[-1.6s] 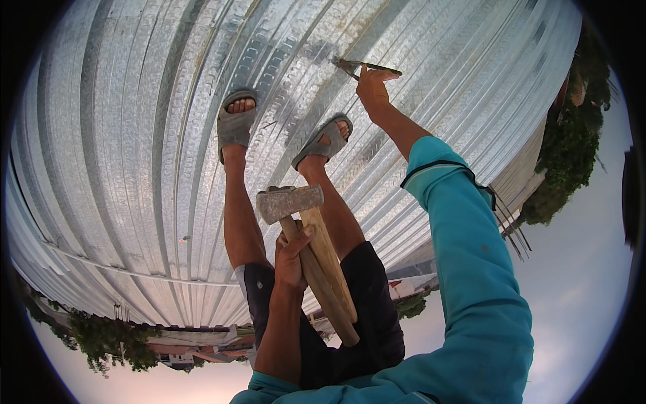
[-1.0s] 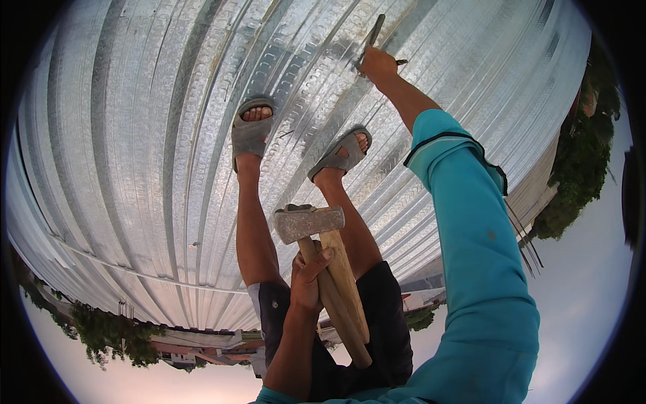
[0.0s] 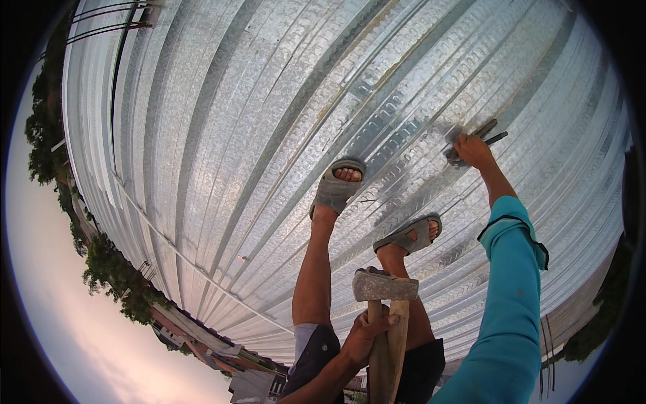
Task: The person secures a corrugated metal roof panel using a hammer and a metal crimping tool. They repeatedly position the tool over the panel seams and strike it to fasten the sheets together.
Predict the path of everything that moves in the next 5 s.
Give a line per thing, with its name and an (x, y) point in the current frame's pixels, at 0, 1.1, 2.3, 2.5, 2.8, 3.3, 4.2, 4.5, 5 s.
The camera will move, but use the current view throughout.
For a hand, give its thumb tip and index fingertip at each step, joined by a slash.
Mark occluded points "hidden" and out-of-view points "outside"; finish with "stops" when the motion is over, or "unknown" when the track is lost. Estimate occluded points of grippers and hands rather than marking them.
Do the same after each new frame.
metal pincers: (474, 141) (461, 162) (442, 168) (443, 164) (441, 163) (442, 169) (425, 309) (457, 277) (519, 238)
hatchet-style hammer with pale wooden handle: (398, 328) (385, 308) (364, 314) (362, 314) (362, 314) (362, 323) (386, 361) (406, 347) (432, 332)
ball-peen hammer with darker wooden handle: (378, 343) (370, 331) (346, 336) (344, 336) (343, 336) (344, 345) (370, 369) (392, 360) (424, 345)
left hand: (393, 315)/(394, 313) (380, 296)/(382, 294) (356, 299)/(364, 297) (355, 299)/(363, 296) (353, 298)/(362, 296) (354, 304)/(358, 303) (393, 335)/(393, 329) (412, 325)/(409, 322) (437, 310)/(432, 308)
right hand: (458, 149)/(460, 146) (470, 174)/(470, 172) (450, 186)/(453, 178) (450, 185)/(451, 175) (450, 181)/(450, 171) (449, 189)/(450, 185) (428, 325)/(424, 318) (460, 294)/(458, 280) (517, 250)/(520, 240)

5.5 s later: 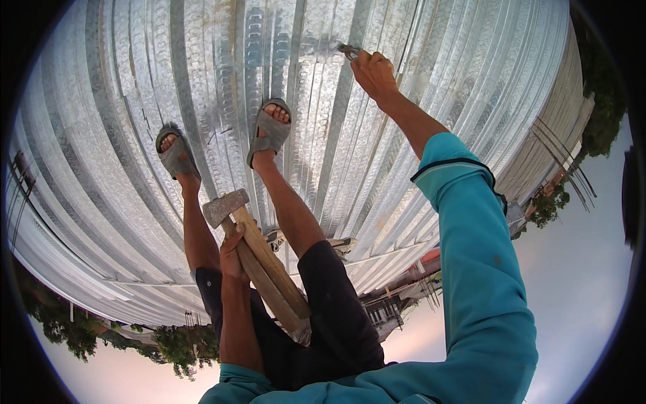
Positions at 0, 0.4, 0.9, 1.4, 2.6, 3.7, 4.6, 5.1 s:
metal pincers: (357, 56) (356, 55) (378, 101) (436, 299) (444, 79) (437, 75) (425, 76) (416, 79)
hatchet-style hammer with pale wooden handle: (261, 250) (259, 251) (240, 266) (240, 358) (424, 223) (416, 216) (405, 217) (398, 219)
ball-peen hammer with darker wooden handle: (258, 277) (252, 272) (234, 286) (221, 366) (420, 238) (411, 233) (398, 233) (393, 237)
left hand: (239, 223)/(249, 219) (233, 227)/(242, 223) (221, 246)/(229, 237) (204, 342)/(210, 318) (416, 203)/(413, 199) (404, 196)/(402, 191) (394, 196)/(394, 192) (385, 200)/(383, 195)
right hand: (366, 72)/(366, 63) (360, 70)/(362, 60) (393, 122)/(401, 124) (440, 321)/(438, 308) (450, 92)/(448, 77) (446, 89)/(443, 71) (436, 85)/(436, 80) (430, 87)/(429, 83)

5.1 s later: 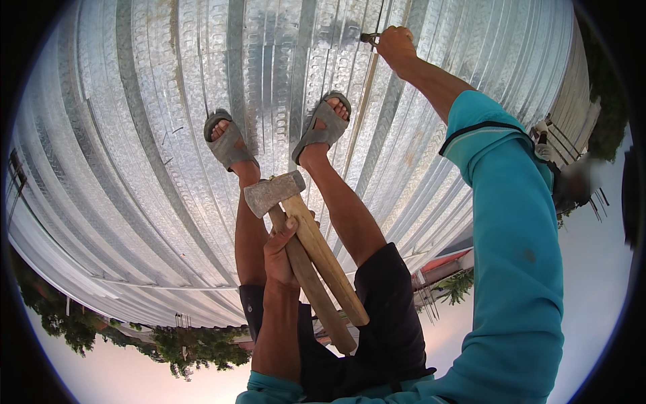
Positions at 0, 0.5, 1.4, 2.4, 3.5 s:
metal pincers: (376, 39) (386, 37) (384, 49) (378, 38) (383, 27)
hatchet-style hammer with pale wooden handle: (320, 248) (340, 241) (325, 266) (321, 248) (327, 212)
ball-peen hammer with darker wooden handle: (308, 277) (330, 268) (317, 293) (310, 272) (318, 243)
left hand: (291, 218)/(301, 208) (310, 212)/(315, 202) (293, 233)/(297, 217) (290, 214)/(302, 205) (300, 182)/(310, 180)
right hand: (397, 47)/(397, 43) (405, 52)/(404, 45) (394, 67)/(395, 62) (396, 46)/(396, 42) (405, 28)/(406, 28)

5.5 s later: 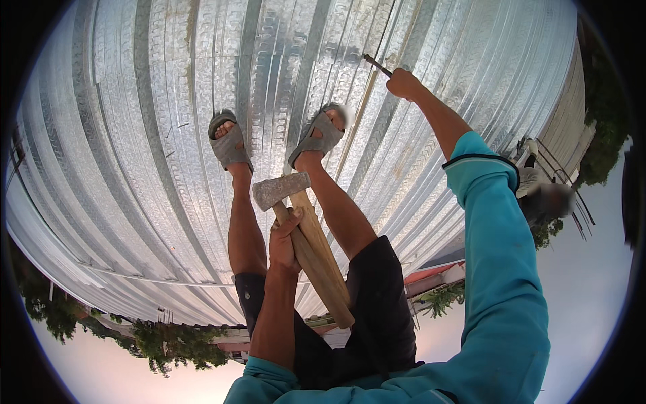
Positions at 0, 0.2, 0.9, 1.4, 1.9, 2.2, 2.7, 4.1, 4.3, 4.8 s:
metal pincers: (384, 70) (388, 73) (402, 75) (394, 68) (392, 61) (393, 60) (395, 57) (398, 53) (399, 45) (498, 171)
hatchet-style hammer with pale wooden handle: (317, 240) (329, 237) (326, 231) (320, 223) (318, 220) (324, 220) (328, 218) (350, 200) (351, 181) (346, 236)
ball-peen hammer with darker wooden handle: (309, 261) (317, 255) (316, 245) (310, 240) (308, 238) (312, 237) (318, 236) (340, 218) (344, 207) (334, 252)
left hand: (299, 211)/(307, 209) (307, 205)/(314, 203) (310, 199)/(312, 200) (306, 194)/(307, 197) (303, 192)/(310, 193) (308, 191)/(314, 192) (315, 190)/(315, 194) (337, 172)/(339, 174) (339, 161)/(340, 164) (331, 200)/(333, 201)
right hand: (393, 85)/(396, 90) (399, 86)/(403, 85) (415, 88)/(413, 71) (412, 81)/(406, 64) (413, 72)/(405, 56) (414, 64)/(405, 52) (417, 60)/(410, 49) (417, 51)/(418, 48) (417, 38)/(417, 36) (497, 193)/(503, 194)

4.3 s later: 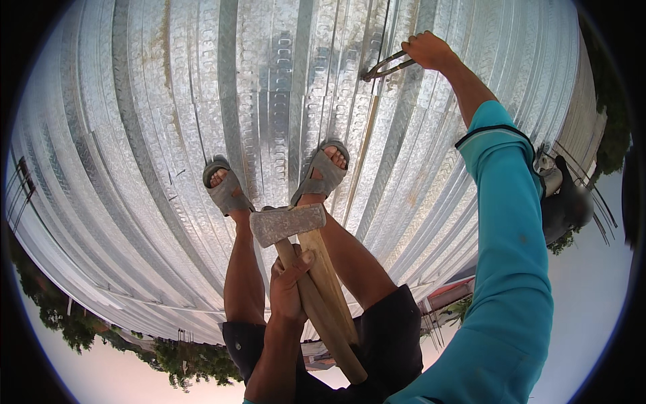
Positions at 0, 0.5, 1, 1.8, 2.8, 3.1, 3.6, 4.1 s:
metal pincers: (392, 65) (517, 213) (384, 334) (392, 323) (436, 311) (450, 286) (466, 204) (442, 102)
hatchet-style hammer with pale wooden handle: (323, 273) (319, 329) outside (329, 400) (409, 393) (418, 385) (437, 358) (436, 315)
ball-peen hammer with darker wooden handle: (314, 304) (308, 343) outside outside (399, 403) (408, 393) (424, 371) (426, 335)
left hand: (305, 254)/(313, 247) (297, 299)/(302, 296) (260, 393)/(268, 379) (326, 393)/(324, 377) (418, 385)/(416, 371) (423, 373)/(420, 358) (435, 336)/(435, 326) (425, 294)/(418, 277)
right hand: (412, 52)/(412, 49) (514, 242)/(522, 240) (381, 353)/(383, 352) (384, 340)/(383, 335) (429, 325)/(426, 323) (443, 304)/(439, 300) (469, 230)/(467, 224) (451, 123)/(454, 118)

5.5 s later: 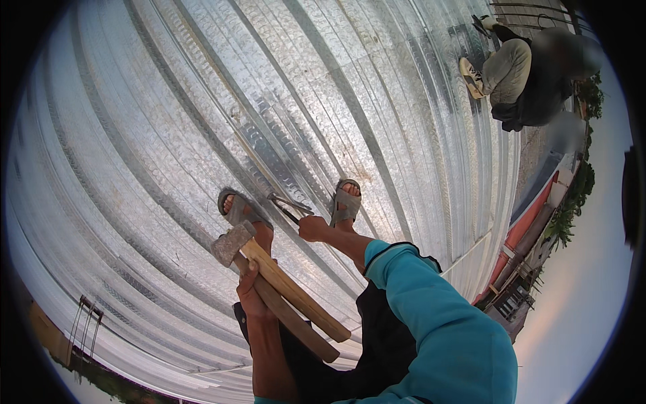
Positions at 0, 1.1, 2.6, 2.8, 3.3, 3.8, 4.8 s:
hatchet-style hammer with pale wooden handle: (283, 283) (321, 177) (335, 119) (336, 124) (274, 177) (261, 167) (340, 182)
ball-peen hammer with darker wooden handle: (277, 305) (303, 188) (278, 146) (273, 149) (232, 200) (224, 194) (245, 189)
left hand: (250, 264)/(256, 251) (305, 164)/(301, 161) (282, 151)/(280, 141) (280, 155)/(278, 146) (243, 199)/(240, 189) (233, 194)/(232, 187) (255, 191)/(249, 184)
right hand: (303, 232)/(305, 231) (315, 183)/(315, 178) (332, 123)/(338, 104) (334, 129)/(340, 110) (275, 184)/(274, 165) (260, 173)/(255, 154) (336, 198)/(339, 185)

